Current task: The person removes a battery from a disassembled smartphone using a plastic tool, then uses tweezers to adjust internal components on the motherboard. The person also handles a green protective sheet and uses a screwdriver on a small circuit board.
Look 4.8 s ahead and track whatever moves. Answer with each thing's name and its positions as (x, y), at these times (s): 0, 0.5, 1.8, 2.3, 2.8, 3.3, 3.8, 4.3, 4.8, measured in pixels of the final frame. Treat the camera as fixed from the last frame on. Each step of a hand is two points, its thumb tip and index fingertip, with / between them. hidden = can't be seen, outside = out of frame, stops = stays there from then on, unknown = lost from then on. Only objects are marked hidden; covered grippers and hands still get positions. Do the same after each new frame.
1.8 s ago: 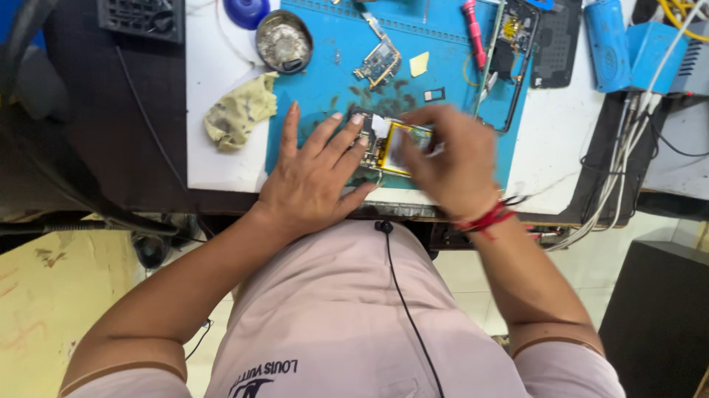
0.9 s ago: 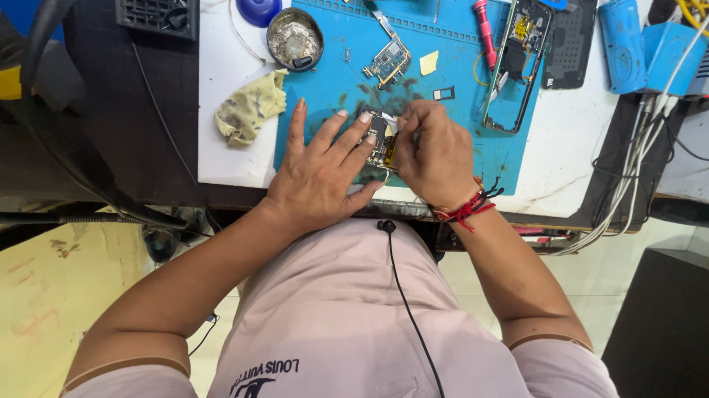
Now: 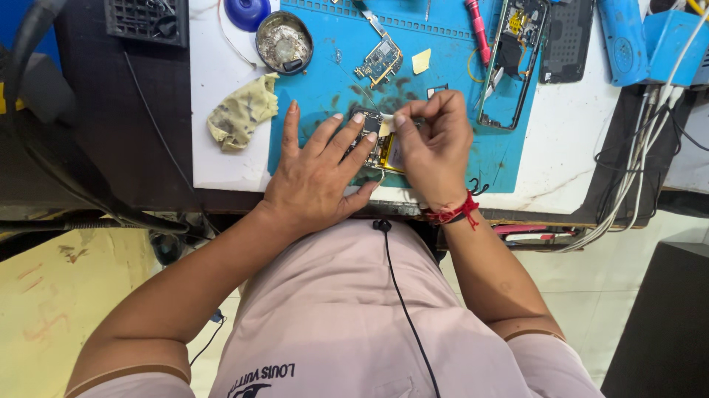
opened smartphone body: (384, 144) (398, 149) (370, 138) (369, 132) (402, 149) (400, 148) (378, 139) stops
translucent film scrap: (389, 118) (447, 108) (552, 121) stops
small yellow tape piece: (385, 128) (385, 128) (382, 131) (468, 134) (541, 136) (546, 143) (552, 151) stops
right hand: (400, 110)/(425, 106) (460, 108)/(471, 96) (383, 126)/(383, 108) (383, 134)/(386, 124) (560, 131)/(569, 138) (516, 141)/(522, 130) (384, 140)/(396, 134) (389, 137)/(406, 136) (387, 141)/(397, 132)

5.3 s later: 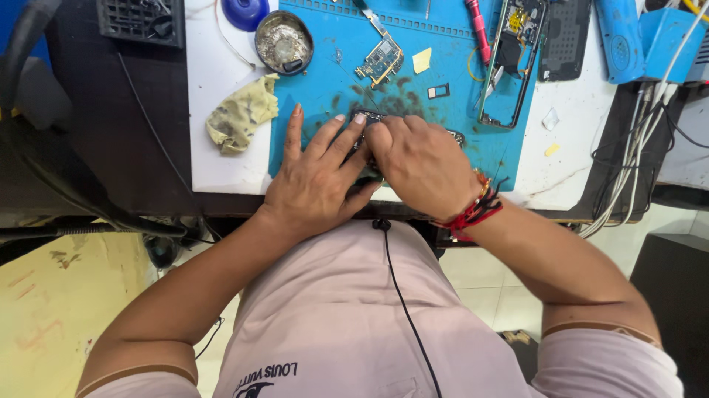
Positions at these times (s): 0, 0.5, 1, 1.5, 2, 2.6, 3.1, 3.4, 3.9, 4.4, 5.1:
opened smartphone body: (370, 119) (380, 141) (373, 118) (365, 117) (397, 149) (384, 149) (391, 153) (393, 153) (381, 156) (386, 147) (379, 146)
right hand: (380, 152)/(383, 140) (397, 144)/(402, 135) (385, 152)/(378, 127) (379, 151)/(373, 125) (418, 119)/(423, 99) (388, 125)/(397, 107) (386, 126)/(396, 100) (389, 123)/(394, 103) (383, 131)/(398, 124) (403, 133)/(412, 117) (389, 131)/(393, 117)

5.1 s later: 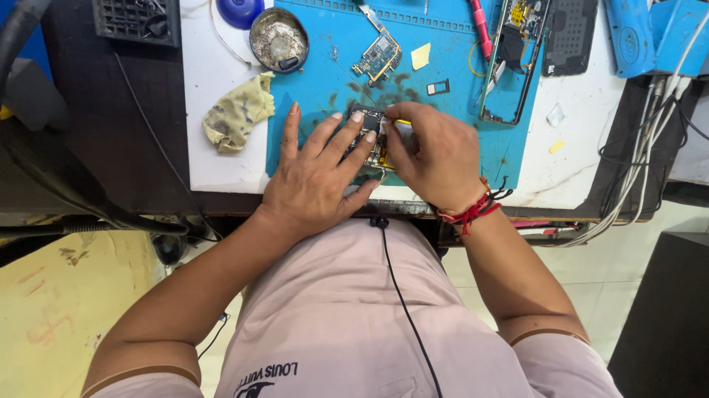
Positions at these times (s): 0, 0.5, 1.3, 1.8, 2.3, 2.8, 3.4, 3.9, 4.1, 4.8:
opened smartphone body: (380, 144) (385, 150) (378, 150) (388, 143) (387, 147) (394, 152) (386, 149) (388, 144) stops
right hand: (390, 128)/(393, 115) (387, 126)/(388, 98) (385, 129)/(401, 126) (403, 133)/(417, 133) (389, 130)/(397, 120) (392, 129)/(392, 114) (393, 135)/(422, 141) (400, 142)/(426, 148) (400, 143)/(428, 149) (403, 147)/(434, 152)

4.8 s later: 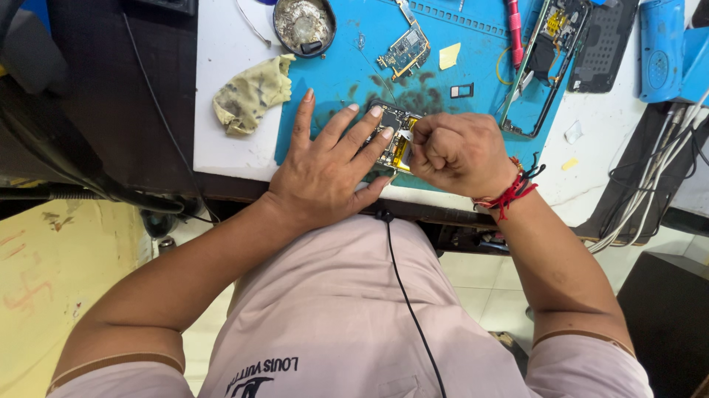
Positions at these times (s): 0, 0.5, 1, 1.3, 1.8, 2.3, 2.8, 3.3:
opened smartphone body: (401, 142) (403, 142) (398, 139) (398, 139) (405, 145) (413, 144) stops
small white sticker: (405, 134) (408, 135) (406, 133) (403, 135) (411, 158) (511, 159) (516, 163) hidden
left hand: (386, 179)/(384, 131) (385, 179)/(383, 131) (385, 179)/(381, 132) (385, 178)/(381, 131) (384, 180)/(382, 132) (380, 180)/(375, 134) (390, 184)/(400, 111) (400, 173)/(411, 106)
right hand: (413, 147)/(446, 157) (413, 149)/(440, 154) (407, 143)/(424, 135) (409, 146)/(431, 155) (416, 163)/(431, 166) (515, 162)/(537, 162) (528, 159)/(539, 152) (547, 152)/(556, 158)

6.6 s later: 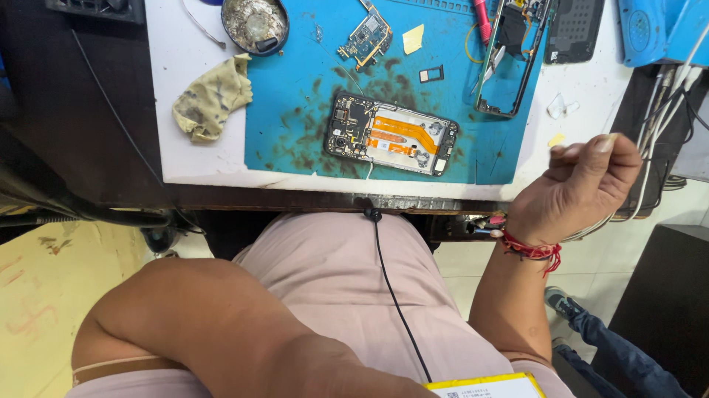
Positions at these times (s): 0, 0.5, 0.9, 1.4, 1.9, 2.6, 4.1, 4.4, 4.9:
opened smartphone body: (391, 134) (391, 134) (391, 134) (391, 134) (391, 134) (382, 133) (394, 214) (394, 215) (380, 176)
yellow-edged white battery: hidden hidden hidden (404, 188) (423, 182) (546, 63) stops
right hand: (609, 142)/(607, 140) (544, 170)/(532, 170) (514, 173)/(505, 174) (423, 213)/(410, 220) (442, 188)/(437, 186) (390, 177)/(422, 116) (450, 200)/(425, 182) (449, 200)/(425, 183) (437, 177)/(433, 138)

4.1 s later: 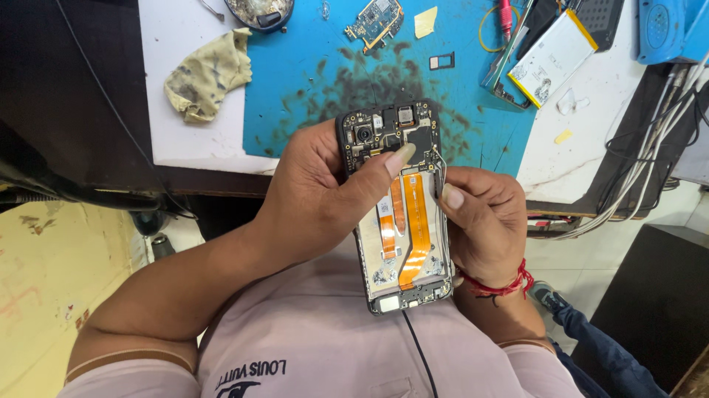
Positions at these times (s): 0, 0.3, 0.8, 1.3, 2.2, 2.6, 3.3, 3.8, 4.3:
opened smartphone body: (397, 208) (397, 208) (386, 168) (400, 137) (404, 138) stops
metal tweezers: (508, 50) (508, 50) (508, 50) (508, 50) (508, 50) (508, 50) (508, 50) (506, 4) (588, 42)
pink screwdriver: (506, 19) (506, 19) (506, 19) (506, 19) (506, 19) (506, 19) (506, 19) outside (502, 49)
left hand: (393, 164)/(409, 157) (396, 162)/(410, 157) (379, 136)/(394, 126) (343, 165)/(354, 135) (373, 172)/(363, 84) (372, 167)/(364, 84) (362, 161)/(366, 86) stops
right hand: (453, 194)/(428, 175) (452, 194)/(428, 176) (441, 170)/(439, 130) (414, 179)/(430, 106) (439, 134)/(455, 110) (449, 132)/(466, 111) (476, 62)/(486, 63) (483, 64)/(518, 34) (520, 96)/(535, 75)

